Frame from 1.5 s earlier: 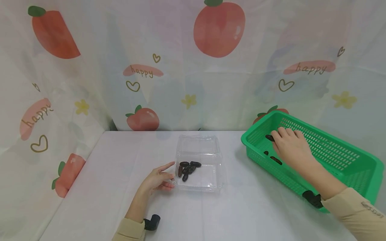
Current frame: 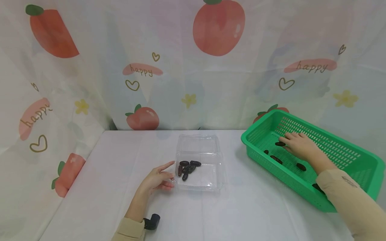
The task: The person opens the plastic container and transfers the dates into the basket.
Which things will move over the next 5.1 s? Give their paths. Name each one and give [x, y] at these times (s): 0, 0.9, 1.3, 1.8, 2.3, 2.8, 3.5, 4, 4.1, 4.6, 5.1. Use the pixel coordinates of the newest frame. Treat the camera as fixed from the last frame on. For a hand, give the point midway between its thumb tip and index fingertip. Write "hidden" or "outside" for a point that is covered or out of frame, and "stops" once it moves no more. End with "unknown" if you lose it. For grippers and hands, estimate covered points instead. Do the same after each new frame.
dark brown date: [185, 177] [185, 177] [185, 177] [185, 177] [185, 177] [185, 177] [186, 177] [185, 178] [186, 178] [193, 165] [215, 158]
right hand: [288, 146] [286, 127] [258, 123] [224, 141] [204, 161] [196, 170] [194, 174] [194, 176] [194, 176] [202, 165] [225, 158]

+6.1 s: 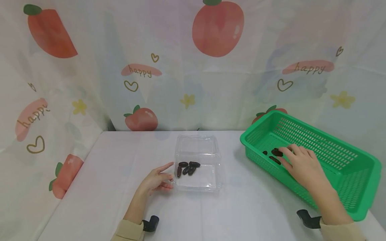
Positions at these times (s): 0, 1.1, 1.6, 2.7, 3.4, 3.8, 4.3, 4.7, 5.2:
dark brown date: [277, 153] [300, 171] hidden hidden hidden hidden hidden hidden hidden
right hand: [285, 155] [306, 173] [306, 167] [235, 159] [204, 167] [202, 169] [201, 173] [201, 172] [202, 168]

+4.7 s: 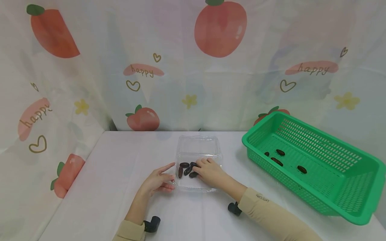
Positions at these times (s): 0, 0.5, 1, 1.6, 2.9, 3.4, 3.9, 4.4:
dark brown date: [194, 175] [193, 169] [209, 164] [243, 160] [304, 163] [301, 171] [299, 175] [299, 175]
right hand: [202, 173] [203, 169] [219, 164] [252, 160] [313, 167] [309, 172] [309, 170] [298, 161]

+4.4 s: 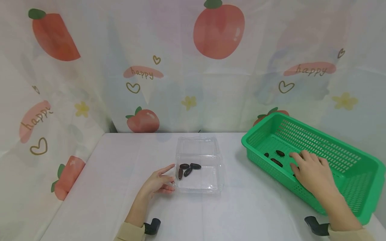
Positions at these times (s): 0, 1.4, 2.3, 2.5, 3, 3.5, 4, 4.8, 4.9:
dark brown date: [195, 166] [195, 166] [194, 166] [194, 167] [195, 167] [194, 165] [200, 158] [240, 143] [244, 142]
right hand: [297, 162] [205, 166] [205, 166] [205, 166] [206, 169] [204, 166] [211, 160] [251, 145] [255, 144]

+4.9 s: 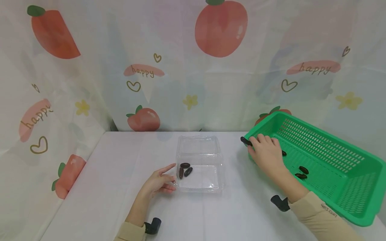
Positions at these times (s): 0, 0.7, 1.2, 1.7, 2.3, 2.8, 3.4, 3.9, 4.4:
dark brown date: [246, 141] [277, 141] [281, 147] [284, 152] [285, 157] [285, 163] stops
right hand: [257, 144] [285, 144] [291, 149] [296, 151] [294, 146] [261, 142] [213, 156] [200, 166] [198, 169]

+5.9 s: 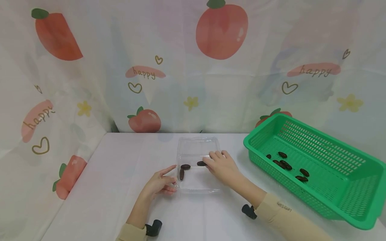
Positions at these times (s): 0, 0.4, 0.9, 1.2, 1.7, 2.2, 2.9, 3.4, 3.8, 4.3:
dark brown date: [202, 163] [222, 161] [254, 153] [273, 153] [303, 160] [317, 169] [310, 179] stops
right hand: [213, 164] [232, 161] [263, 154] [282, 156] [311, 163] [325, 172] [329, 176] [315, 166] [281, 157] [232, 159]

